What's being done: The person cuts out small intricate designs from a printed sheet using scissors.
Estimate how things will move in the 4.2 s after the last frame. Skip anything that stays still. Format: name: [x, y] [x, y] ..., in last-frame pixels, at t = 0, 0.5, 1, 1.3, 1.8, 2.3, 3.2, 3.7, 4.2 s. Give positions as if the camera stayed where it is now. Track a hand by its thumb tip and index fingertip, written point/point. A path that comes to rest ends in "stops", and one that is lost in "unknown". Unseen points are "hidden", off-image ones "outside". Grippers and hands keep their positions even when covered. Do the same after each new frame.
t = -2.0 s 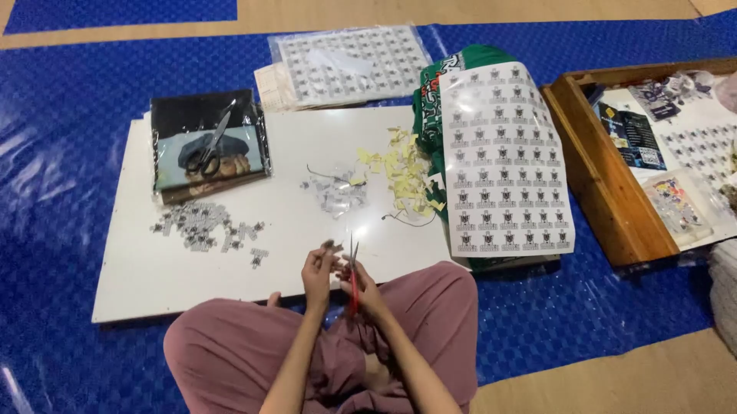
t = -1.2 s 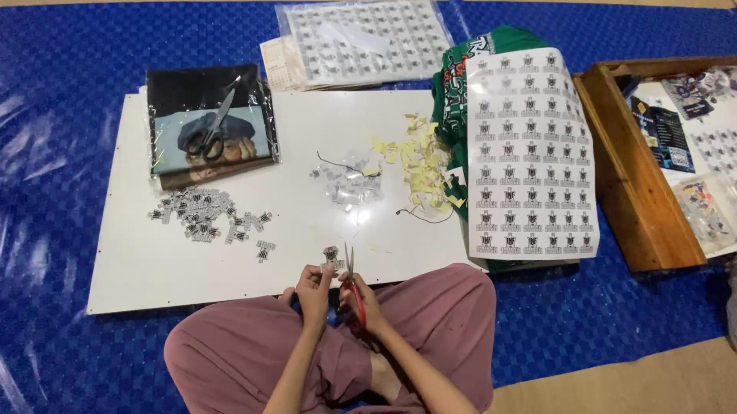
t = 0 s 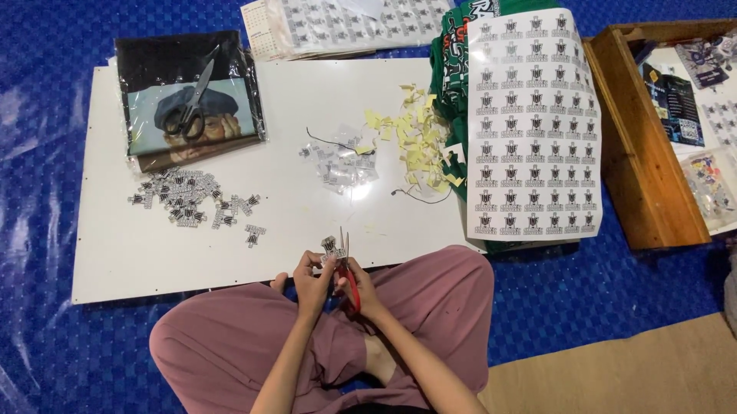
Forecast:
red-handled scissors: [348, 270] [347, 270] [346, 272] [347, 271] [348, 271] [346, 272] [351, 271] [376, 251] [373, 251]
left hand: [338, 257]/[324, 270] [336, 256]/[322, 269] [335, 255]/[320, 269] [339, 256]/[324, 270] [339, 256]/[323, 270] [332, 253]/[322, 262] [326, 247]/[321, 252] [351, 263]/[349, 263] [342, 257]/[339, 259]
right hand: [339, 281]/[332, 266] [335, 282]/[331, 268] [335, 283]/[331, 269] [337, 284]/[331, 268] [339, 283]/[332, 270] [336, 285]/[332, 271] [336, 275]/[335, 263] [353, 256]/[365, 244] [349, 256]/[361, 240]

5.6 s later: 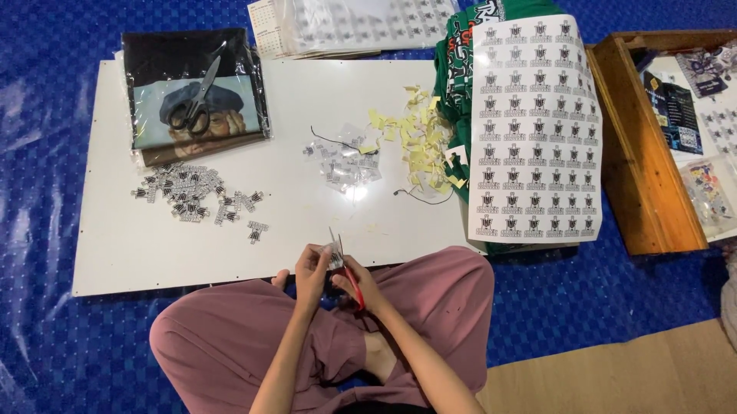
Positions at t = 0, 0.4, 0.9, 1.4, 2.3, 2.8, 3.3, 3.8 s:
red-handled scissors: [347, 270] [350, 268] [348, 269] [343, 272] [342, 273] [342, 275] [362, 261] [373, 254]
left hand: [330, 248]/[329, 258] [339, 256]/[336, 263] [342, 258]/[331, 270] [334, 257]/[329, 267] [333, 254]/[332, 263] [333, 256]/[332, 263] [331, 256]/[333, 253] [342, 260]/[339, 268]
right hand: [330, 279]/[331, 262] [335, 272]/[332, 259] [335, 280]/[332, 259] [334, 285]/[330, 266] [332, 288]/[329, 270] [331, 288]/[331, 275] [345, 261]/[347, 253] [351, 259]/[362, 247]

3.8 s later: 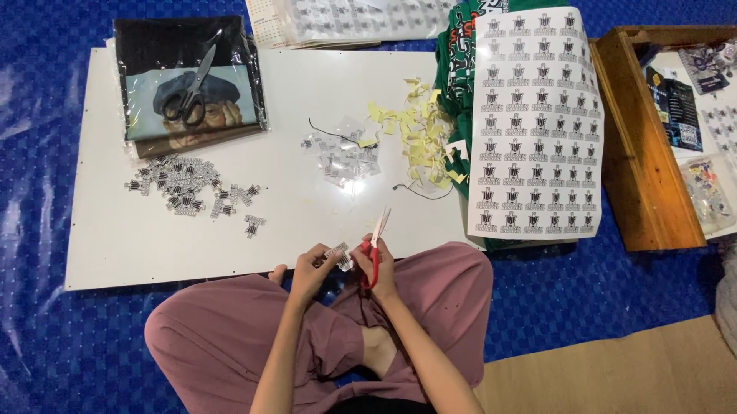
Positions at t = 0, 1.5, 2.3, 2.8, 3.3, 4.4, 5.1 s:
red-handled scissors: [373, 247] [344, 267] stops
small printed logo cutout: [342, 256] [328, 253] [329, 253] [330, 252] [331, 252] [323, 259] [324, 260]
left hand: [341, 254]/[338, 262] [326, 247]/[325, 259] [327, 246]/[326, 257] [328, 245]/[327, 256] [329, 244]/[326, 255] [324, 253]/[322, 260] [325, 254]/[323, 261]
right hand: [351, 253]/[361, 241] [331, 272]/[326, 264] [331, 276]/[324, 265] [334, 275]/[324, 261] [339, 278]/[328, 267] [339, 281]/[329, 277] [339, 284]/[329, 278]

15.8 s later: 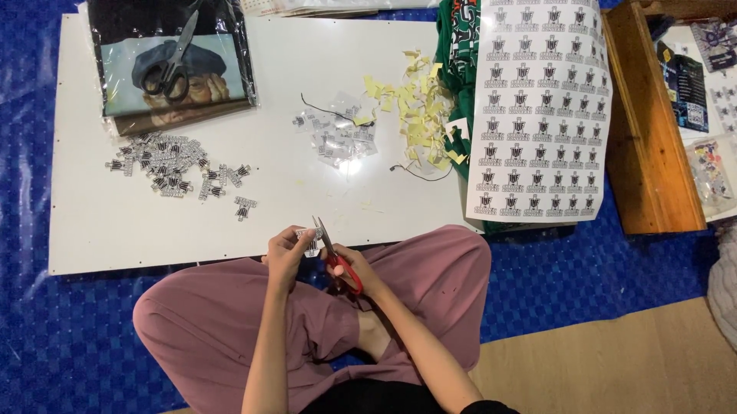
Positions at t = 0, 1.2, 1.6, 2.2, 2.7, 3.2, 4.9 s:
red-handled scissors: [333, 255] [340, 247] [337, 252] [336, 250] [336, 249] [336, 249] [348, 242]
small printed logo cutout: [309, 240] [319, 232] [312, 224] [313, 227] [316, 229] [317, 230] [332, 215]
left hand: [314, 231]/[313, 237] [332, 236]/[323, 242] [316, 228]/[317, 234] [319, 229]/[319, 234] [323, 231]/[324, 236] [328, 233]/[327, 239] unknown
right hand: [334, 273]/[321, 262] [336, 261]/[326, 249] [330, 264]/[323, 250] [336, 263]/[322, 256] [341, 263]/[322, 254] [342, 261]/[322, 253] [349, 248]/[332, 236]

